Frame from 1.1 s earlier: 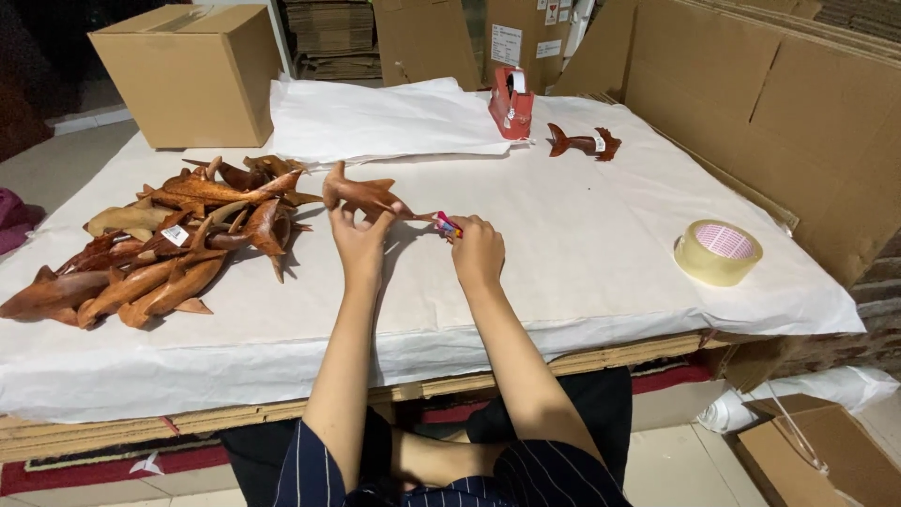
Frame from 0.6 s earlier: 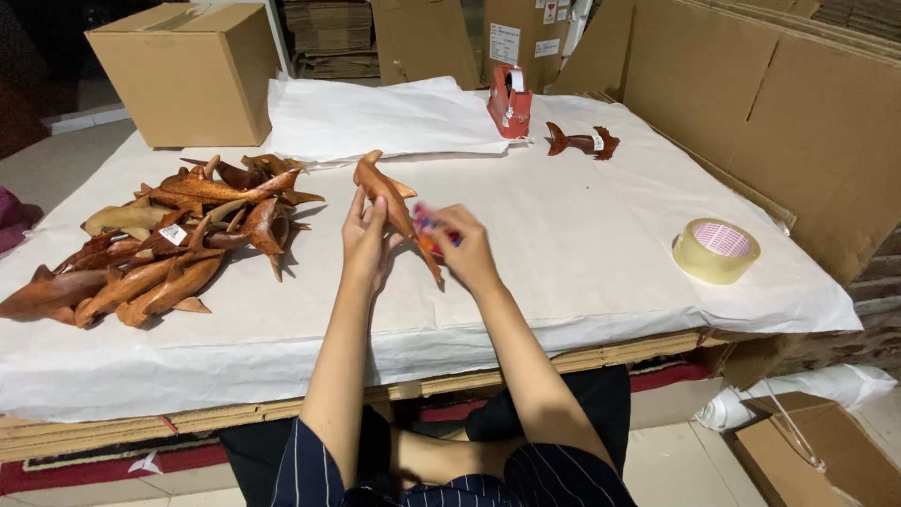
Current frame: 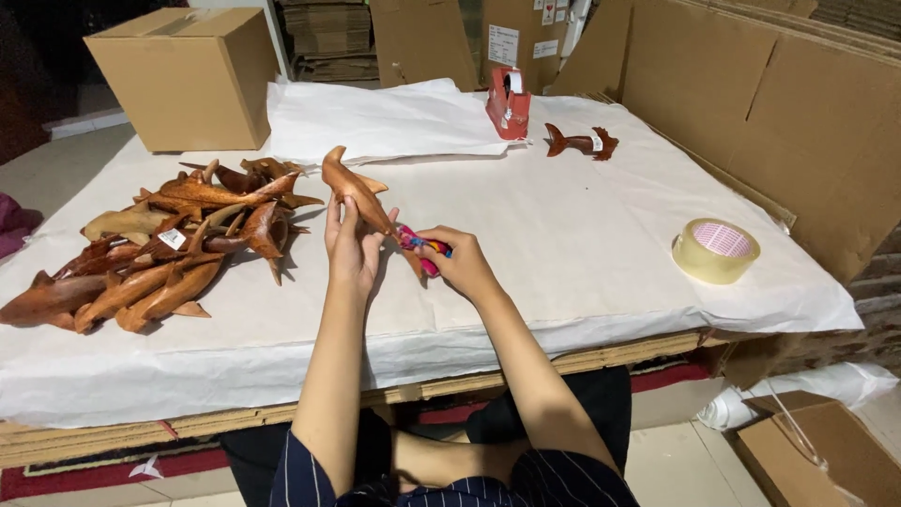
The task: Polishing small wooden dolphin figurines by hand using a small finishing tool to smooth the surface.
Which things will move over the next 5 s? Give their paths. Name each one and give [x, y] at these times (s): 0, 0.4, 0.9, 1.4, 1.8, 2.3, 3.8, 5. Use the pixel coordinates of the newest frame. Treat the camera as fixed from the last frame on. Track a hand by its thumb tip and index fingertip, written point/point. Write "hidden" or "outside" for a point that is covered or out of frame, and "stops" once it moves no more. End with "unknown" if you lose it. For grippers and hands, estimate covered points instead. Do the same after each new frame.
carved wooden dolphin figurine: [366, 204] [368, 212] [385, 211] [398, 214] [409, 221] [411, 222] [418, 234] [401, 236]
pink multicolored polishing cloth: [421, 248] [467, 216] [439, 232] [463, 210] [434, 229] [449, 214] [442, 234] [408, 225]
left hand: [349, 192]/[341, 179] [355, 194]/[344, 185] [399, 209]/[374, 190] [392, 207]/[390, 197] [406, 212]/[394, 193] [415, 215]/[397, 196] [408, 222]/[413, 218] [395, 224]/[402, 215]
right hand: [417, 250]/[409, 235] [472, 206]/[470, 201] [425, 237]/[426, 237] [468, 210]/[470, 191] [438, 235]/[431, 223] [458, 206]/[459, 193] [437, 239]/[431, 221] [409, 247]/[406, 226]

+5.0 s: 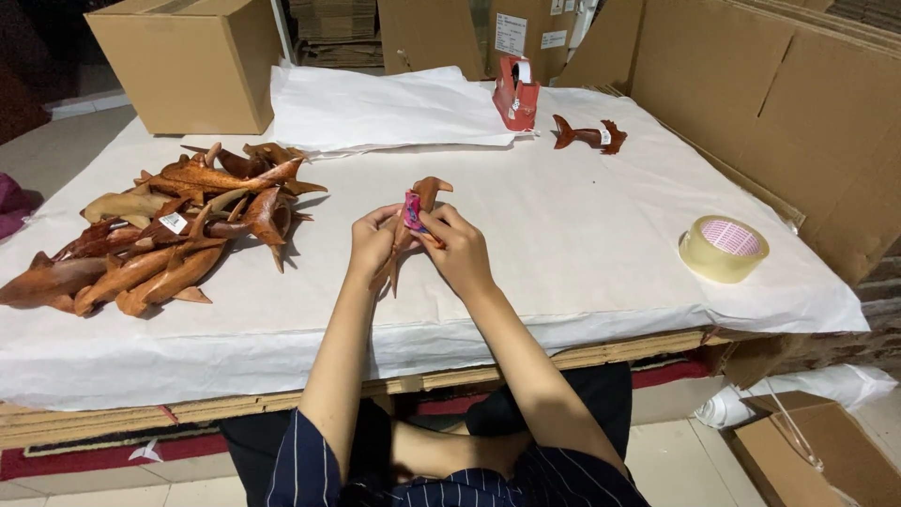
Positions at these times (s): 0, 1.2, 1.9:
carved wooden dolphin figurine: [408, 225] [414, 224] [434, 229]
pink multicolored polishing cloth: [415, 214] [435, 215] [478, 209]
left hand: [402, 213]/[410, 204] [412, 208]/[417, 198] [428, 213]/[435, 204]
right hand: [417, 236]/[413, 215] [441, 224]/[431, 197] [483, 210]/[485, 197]

